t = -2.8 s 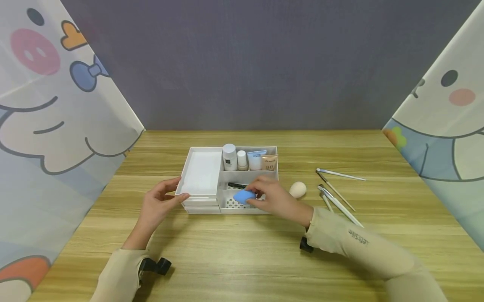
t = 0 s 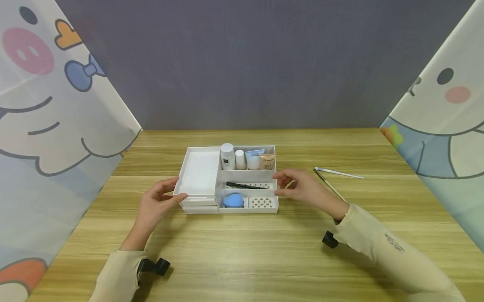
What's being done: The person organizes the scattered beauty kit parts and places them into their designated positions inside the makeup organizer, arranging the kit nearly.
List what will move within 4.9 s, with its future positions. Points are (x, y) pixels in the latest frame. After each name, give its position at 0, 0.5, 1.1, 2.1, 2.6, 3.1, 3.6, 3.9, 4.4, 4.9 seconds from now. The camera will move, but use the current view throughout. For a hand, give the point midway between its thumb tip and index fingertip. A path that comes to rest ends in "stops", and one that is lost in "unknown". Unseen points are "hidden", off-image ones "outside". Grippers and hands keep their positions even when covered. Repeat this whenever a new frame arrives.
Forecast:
cream makeup sponge: (292, 186) (292, 186) (292, 186) (295, 189) (294, 186) (292, 184) (287, 185) (283, 186) (277, 188) (267, 193)
right hand: (275, 189) (294, 186) (303, 187) (300, 188) (301, 186) (300, 185) (295, 187) (291, 190) (284, 194) (274, 199)

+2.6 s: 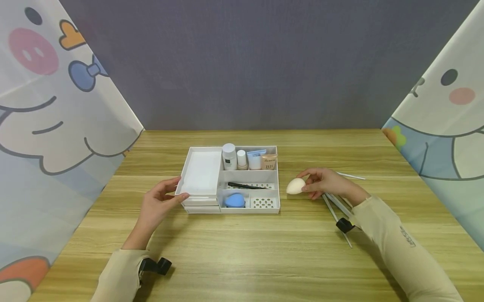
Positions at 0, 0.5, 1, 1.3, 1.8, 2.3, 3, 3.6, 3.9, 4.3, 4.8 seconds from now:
cream makeup sponge: (296, 186) (294, 185) (289, 185) (285, 187) (278, 188) (268, 194) (263, 199) stops
right hand: (303, 187) (301, 186) (297, 188) (293, 190) (285, 194) (275, 200) (268, 206) (266, 206) (267, 205) (268, 201) (283, 192)

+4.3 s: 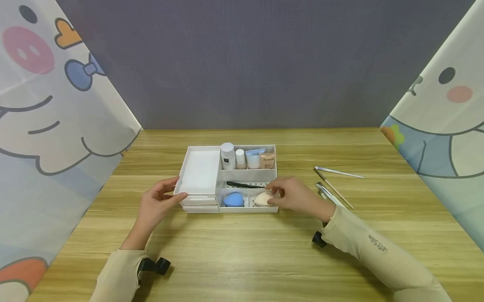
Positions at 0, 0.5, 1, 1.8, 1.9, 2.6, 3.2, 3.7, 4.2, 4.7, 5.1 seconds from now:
white makeup brush with brown bristles: (332, 213) (332, 213) (332, 213) (332, 213) (332, 213) (332, 217) (331, 218) (330, 218) (321, 211) (309, 200) (303, 191)
right hand: (267, 200) (282, 191) (298, 187) (325, 200) (327, 203) (332, 215) (332, 217) (330, 215) (322, 207) (312, 192) (306, 185)

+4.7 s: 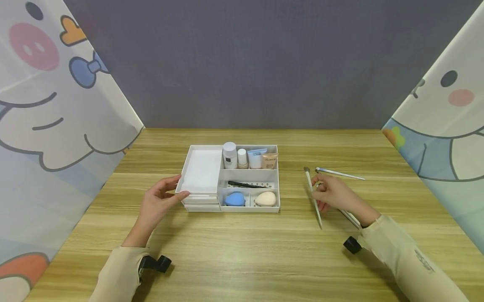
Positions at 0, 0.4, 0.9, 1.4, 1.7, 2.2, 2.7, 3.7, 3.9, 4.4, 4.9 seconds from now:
white makeup brush with brown bristles: (314, 199) (307, 190) (298, 181) (286, 172) (277, 169) (260, 166) (242, 164) (207, 160) (200, 158) (193, 161) (191, 166)
right hand: (313, 193) (308, 185) (298, 176) (287, 169) (276, 164) (259, 161) (239, 159) (203, 153) (198, 152) (189, 157) (187, 168)

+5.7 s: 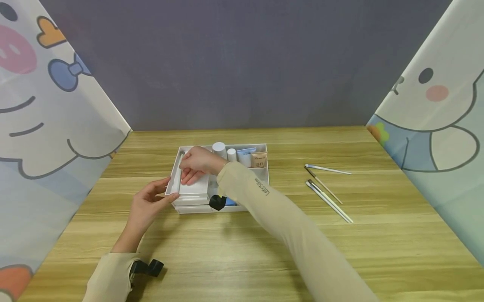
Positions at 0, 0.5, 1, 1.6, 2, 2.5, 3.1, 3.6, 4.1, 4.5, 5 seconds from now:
right hand: (175, 169) (178, 160) (183, 159) (212, 164) (237, 167) (267, 174) (294, 179) (314, 185) (324, 191) (325, 196) (321, 200)

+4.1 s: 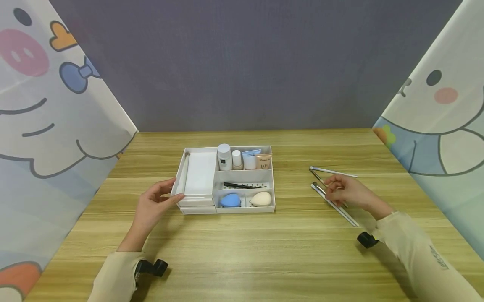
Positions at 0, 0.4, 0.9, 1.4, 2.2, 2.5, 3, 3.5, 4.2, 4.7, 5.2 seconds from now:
white makeup brush with pale blue neck: (334, 206) (334, 206) (331, 208) (330, 208) (327, 206) (322, 200) (312, 194) (304, 190) (293, 183) (283, 179) (268, 176)
right hand: (329, 193) (330, 198) (326, 202) (324, 203) (321, 197) (316, 193) (310, 185) (302, 181) (293, 174) (284, 168) (269, 166)

